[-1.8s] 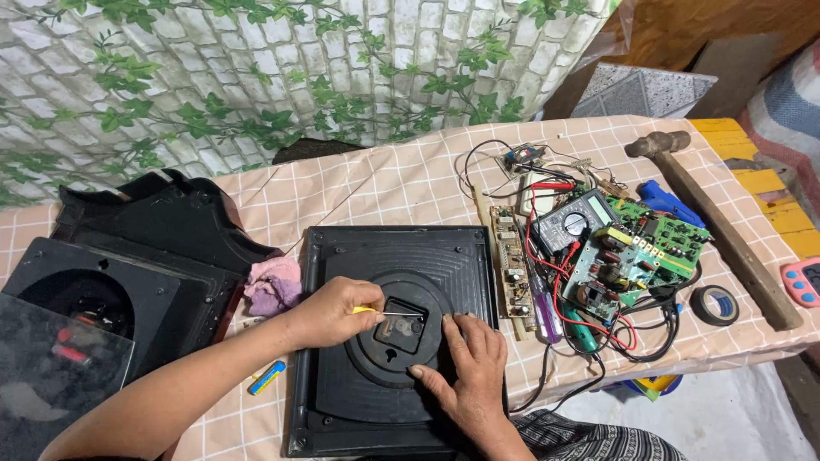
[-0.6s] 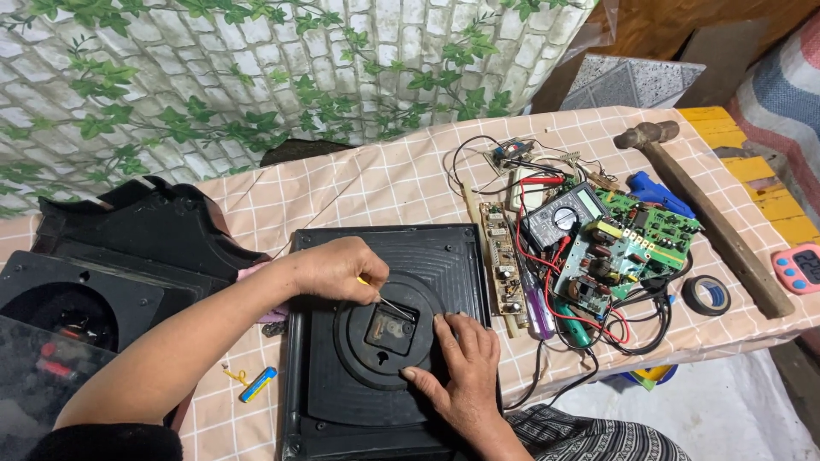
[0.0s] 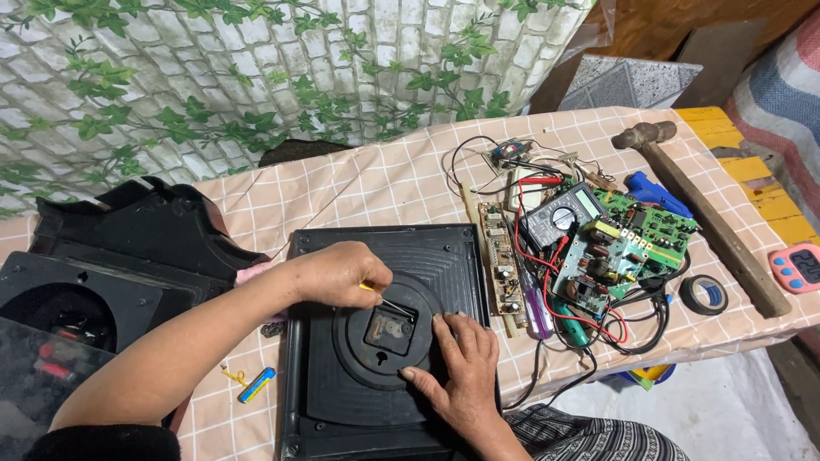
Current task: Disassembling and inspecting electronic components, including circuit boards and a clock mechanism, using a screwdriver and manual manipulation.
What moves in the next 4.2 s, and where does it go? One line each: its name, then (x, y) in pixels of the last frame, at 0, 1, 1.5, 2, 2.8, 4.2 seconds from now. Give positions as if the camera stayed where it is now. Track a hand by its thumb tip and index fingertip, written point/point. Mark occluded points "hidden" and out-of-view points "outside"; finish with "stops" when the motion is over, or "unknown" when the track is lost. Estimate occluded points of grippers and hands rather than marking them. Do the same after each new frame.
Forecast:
yellow-handled screwdriver: (375, 295) (361, 311) (361, 313) (363, 316) (363, 304) (365, 308)
left hand: (376, 299)/(362, 295) (368, 316)/(347, 314) (370, 316)/(352, 323) (370, 317)/(353, 325) (367, 311)/(353, 314) (369, 310)/(350, 312)

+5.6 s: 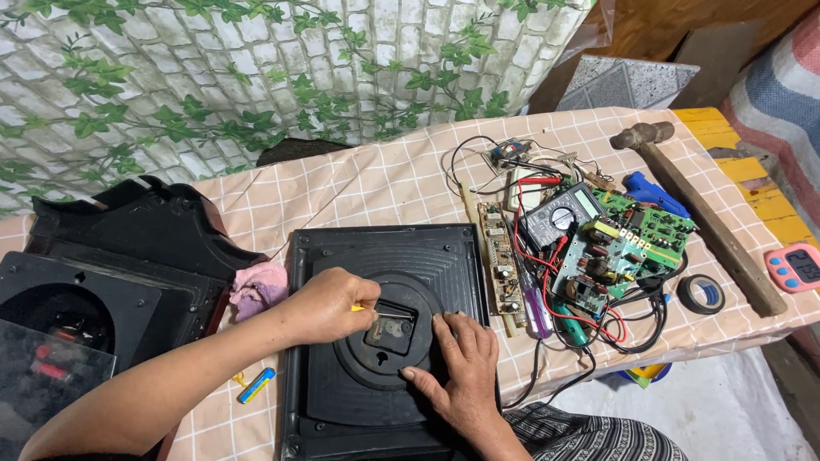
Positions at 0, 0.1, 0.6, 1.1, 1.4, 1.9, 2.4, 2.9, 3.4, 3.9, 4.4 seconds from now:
yellow-handled screwdriver: (366, 310) (367, 311) (365, 315) (366, 312) (367, 312) (366, 313) (364, 304) (416, 352) (518, 401) (508, 433) (561, 418)
square black clock panel: (387, 334) (387, 334) (387, 334) (387, 334) (387, 334) (387, 334) (387, 334) (387, 334) (387, 334) (390, 334) (398, 318)
left hand: (368, 312)/(347, 311) (369, 314)/(348, 311) (367, 315)/(353, 323) (371, 313)/(356, 320) (370, 314)/(352, 319) (367, 315)/(350, 317) (373, 306)/(356, 315) (430, 339)/(424, 348) (480, 332)/(482, 319) (408, 238)/(392, 233) (393, 200)/(384, 202)
right hand: (405, 369)/(435, 319) (405, 370)/(435, 320) (404, 370)/(435, 320) (405, 370)/(435, 320) (404, 370)/(436, 319) (405, 370)/(435, 320) (405, 370)/(436, 320) (413, 429)/(441, 355) (498, 407)/(493, 385) (485, 427)/(477, 421) (533, 405)/(534, 399)

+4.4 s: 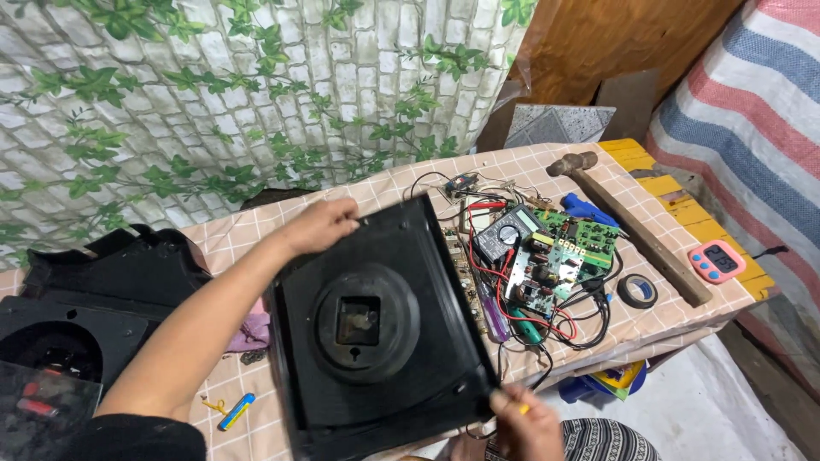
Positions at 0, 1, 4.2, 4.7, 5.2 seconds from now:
yellow-handled screwdriver: (520, 406) (469, 236) (417, 360) stops
square black clock panel: (365, 327) (363, 321) hidden hidden (387, 349)
left hand: (356, 226)/(348, 228) (229, 326)/(261, 312) unknown
right hand: (495, 397)/(496, 394) (464, 239)/(470, 247) (423, 389)/(413, 366) (422, 387)/(414, 363) (424, 379)/(417, 360)

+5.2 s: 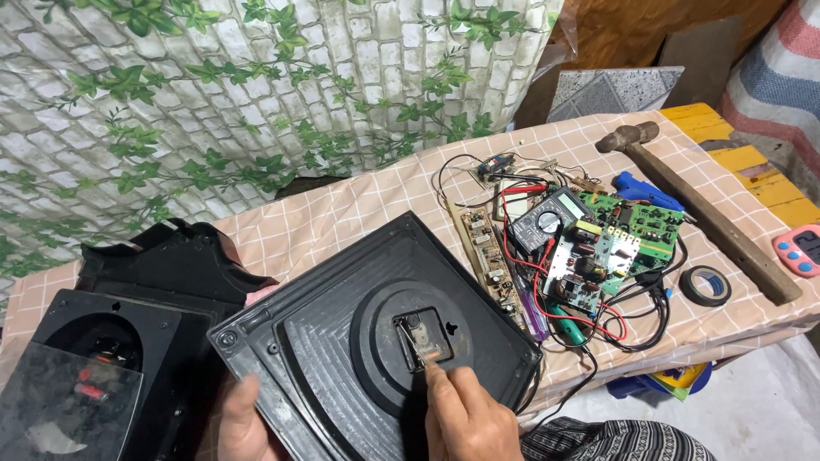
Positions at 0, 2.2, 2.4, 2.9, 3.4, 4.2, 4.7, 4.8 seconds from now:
yellow-handled screwdriver: (424, 366) (466, 345) (466, 345) (466, 345) hidden hidden hidden hidden
square black clock panel: (405, 346) hidden (311, 211) (329, 296) (365, 316) (369, 316) (374, 322) (367, 317)
pale green circuit board with yellow transformer: (591, 266) (591, 266) (591, 266) (591, 266) (584, 256) (603, 236) (577, 261) (537, 273)
right hand: (437, 386)/(429, 364) (517, 342)/(533, 333) (546, 340)/(571, 317) (572, 320)/(572, 328) (552, 292)/(579, 267) (616, 268)/(619, 255) (587, 317)/(593, 293) (535, 339)/(545, 310)

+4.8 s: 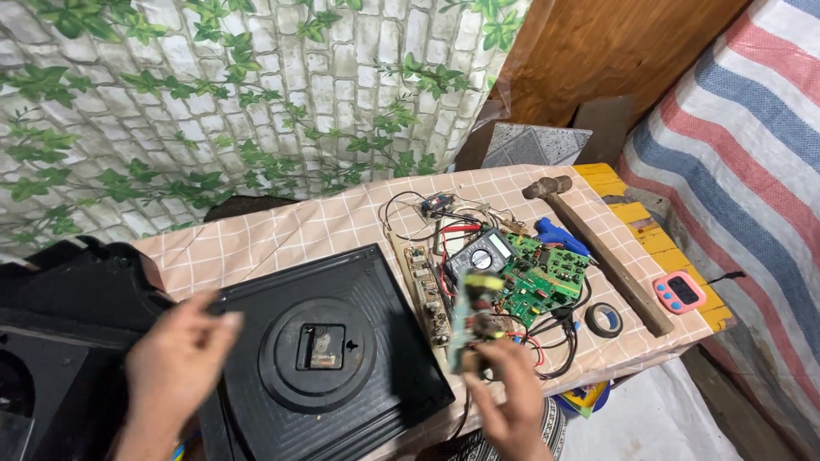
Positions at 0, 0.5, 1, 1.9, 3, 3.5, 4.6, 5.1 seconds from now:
pale green circuit board with yellow transformer: (477, 320) (405, 339) (403, 350) (415, 371) (411, 380) (414, 385) (406, 357) (402, 354)
left hand: (236, 323)/(221, 307) (399, 348)/(409, 339) (391, 357)/(402, 350) (399, 367)/(412, 364) (395, 377)/(418, 366) (397, 383)/(414, 375) (394, 363)/(410, 346) (392, 361)/(406, 343)
right hand: (471, 376)/(481, 348) (398, 399)/(406, 366) (437, 376)/(434, 350) (456, 372)/(447, 367) (450, 379)/(448, 371) (446, 403)/(445, 376) (435, 391)/(432, 376) (430, 385)/(430, 382)

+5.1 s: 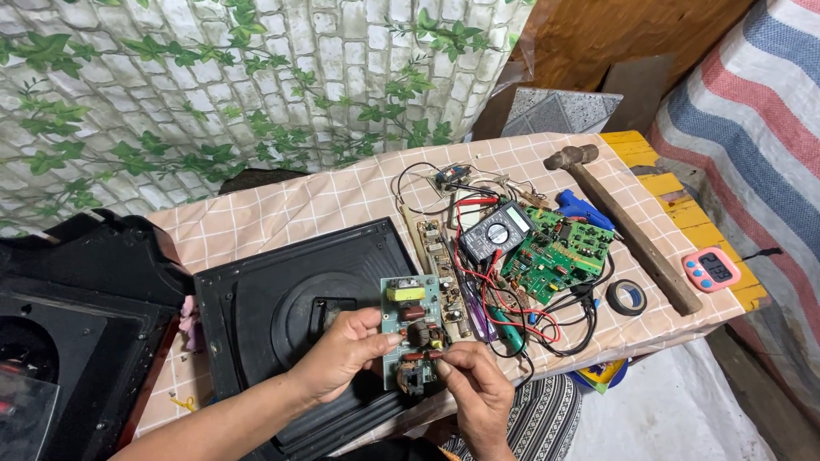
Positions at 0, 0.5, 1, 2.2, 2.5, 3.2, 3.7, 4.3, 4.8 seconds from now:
pale green circuit board with yellow transformer: (413, 333) (418, 333) (421, 332) (378, 309) (379, 310) (380, 312) stops
left hand: (402, 339)/(417, 321) (407, 334)/(422, 320) (407, 333)/(422, 319) (362, 313)/(375, 301) (363, 313)/(376, 301) (366, 315)/(376, 307) (367, 315)/(380, 305) (373, 318)/(378, 316) (372, 318)/(384, 310)
right hand: (441, 364)/(441, 360) (447, 378)/(449, 354) (459, 370)/(458, 340) (497, 329)/(513, 298) (477, 337)/(502, 295) (505, 313)/(509, 319) (489, 228)/(527, 217) (469, 223)/(521, 214) (465, 224)/(520, 214)

